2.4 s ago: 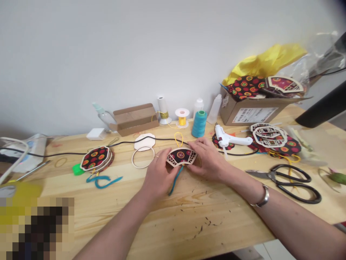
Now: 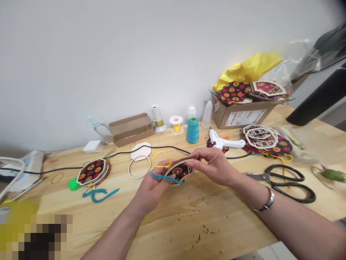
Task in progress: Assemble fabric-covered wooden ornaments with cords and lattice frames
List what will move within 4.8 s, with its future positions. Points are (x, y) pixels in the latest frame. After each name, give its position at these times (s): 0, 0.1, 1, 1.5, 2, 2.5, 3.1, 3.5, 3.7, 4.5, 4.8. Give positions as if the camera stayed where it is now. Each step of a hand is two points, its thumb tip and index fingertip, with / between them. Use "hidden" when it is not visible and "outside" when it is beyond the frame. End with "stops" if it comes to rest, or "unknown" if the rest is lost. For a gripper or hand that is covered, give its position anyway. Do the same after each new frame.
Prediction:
fan-shaped fabric and wood ornament with cords: (179, 171) (180, 172) (184, 170) (184, 191) (185, 190) (185, 190) (184, 188) (183, 184) stops
left hand: (175, 176)/(176, 163) (175, 178)/(176, 163) (173, 183)/(176, 154) (186, 181)/(191, 181) (186, 186)/(192, 182) (186, 185)/(191, 185) (188, 194)/(190, 181) (194, 196)/(189, 176) stops
right hand: (187, 163)/(187, 165) (187, 163)/(187, 165) (190, 159)/(193, 165) (186, 177)/(192, 180) (186, 176)/(192, 179) (186, 175)/(192, 178) (186, 173)/(193, 177) stops

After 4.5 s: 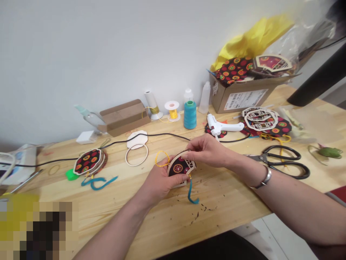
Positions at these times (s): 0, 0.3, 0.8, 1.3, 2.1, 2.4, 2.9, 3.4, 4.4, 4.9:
fan-shaped fabric and wood ornament with cords: (180, 168) (180, 169) (178, 167) (164, 155) (163, 155) (162, 154) (162, 154) (164, 155) (166, 156) (167, 157)
left hand: (191, 177)/(187, 162) (191, 177)/(187, 162) (189, 173)/(185, 159) (174, 158)/(170, 151) (172, 157)/(167, 150) (172, 157)/(165, 149) (172, 157)/(167, 148) (174, 158)/(168, 148) stops
right hand: (181, 156)/(189, 160) (181, 156)/(189, 160) (180, 152)/(183, 158) (173, 173)/(180, 165) (175, 166)/(170, 155) (175, 166)/(170, 155) (176, 165)/(171, 161) (174, 162)/(172, 163) (176, 158)/(179, 164) (177, 159)/(179, 164)

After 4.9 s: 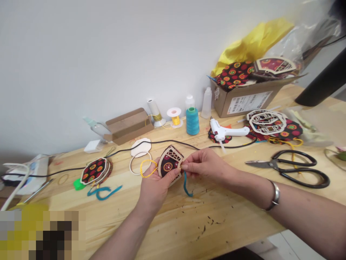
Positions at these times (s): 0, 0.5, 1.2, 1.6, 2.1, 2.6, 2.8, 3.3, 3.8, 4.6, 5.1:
right hand: (181, 167)/(183, 173) (182, 167)/(182, 173) (183, 169)/(184, 173) (179, 173)/(183, 175) (182, 169)/(186, 174) (182, 167)/(181, 170) (182, 166)/(182, 170) (185, 166)/(184, 171) (182, 167)/(181, 165) (183, 166)/(179, 168) (183, 168)/(178, 170)

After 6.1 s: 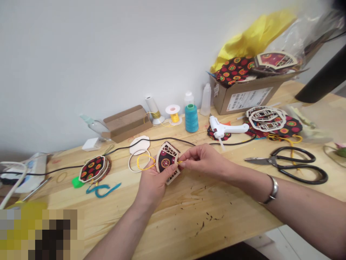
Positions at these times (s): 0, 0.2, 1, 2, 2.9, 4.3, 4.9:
fan-shaped fabric and wood ornament with cords: (167, 162) (167, 162) (167, 161) (172, 165) (178, 169) (177, 155) (176, 147)
left hand: (178, 163)/(173, 156) (178, 164)/(173, 156) (177, 163)/(172, 156) (183, 169)/(176, 158) (187, 177)/(184, 162) (168, 158)/(171, 156) (169, 157)/(167, 154)
right hand: (181, 166)/(178, 167) (181, 165)/(177, 166) (182, 163)/(177, 166) (179, 160)/(178, 153) (181, 159)/(186, 162) (186, 147)/(192, 153) (187, 141)/(193, 149)

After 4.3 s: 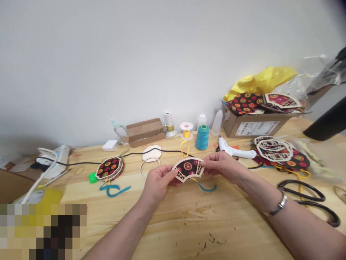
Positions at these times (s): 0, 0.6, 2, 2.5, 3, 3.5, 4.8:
fan-shaped fabric and wood ornament with cords: (188, 168) (188, 160) hidden hidden (107, 165) stops
plain scalloped wooden backing plate: (152, 153) (152, 153) (152, 153) (152, 153) (152, 153) (153, 153) (194, 182)
thin wooden ring: (150, 169) (150, 169) (150, 169) (150, 169) (150, 169) (150, 169) (190, 202)
green plastic cap: (94, 178) (94, 178) hidden hidden (87, 183) (67, 197) (67, 197)
right hand: (199, 162)/(202, 168) (201, 157)/(204, 164) (192, 168)/(194, 175) (192, 169)/(193, 174) (192, 171)/(192, 176) (194, 178)/(190, 182) (199, 180)/(199, 171)

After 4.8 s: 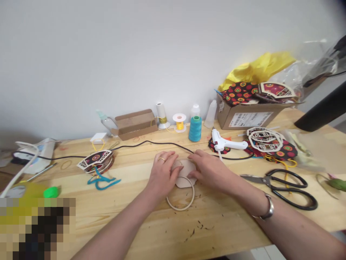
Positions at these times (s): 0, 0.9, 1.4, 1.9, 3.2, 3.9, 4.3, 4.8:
plain scalloped wooden backing plate: (185, 174) (182, 175) (182, 175) (182, 175) (180, 162) (179, 155) (193, 140) (188, 201)
thin wooden ring: (180, 194) (178, 196) (178, 196) (178, 196) (198, 159) (174, 170) stops
left hand: (180, 165)/(180, 156) (165, 157)/(161, 172) (172, 168)/(184, 161) (170, 164)/(179, 158) (174, 159)/(175, 156) (168, 155)/(167, 151) (156, 148)/(157, 148) (162, 152)/(162, 149)
right hand: (190, 172)/(190, 163) (192, 156)/(195, 165) (200, 161)/(188, 162) (246, 203)/(231, 207) (189, 154)/(188, 150) (185, 153)/(183, 149) (198, 137)/(199, 143) (191, 190)/(185, 191)

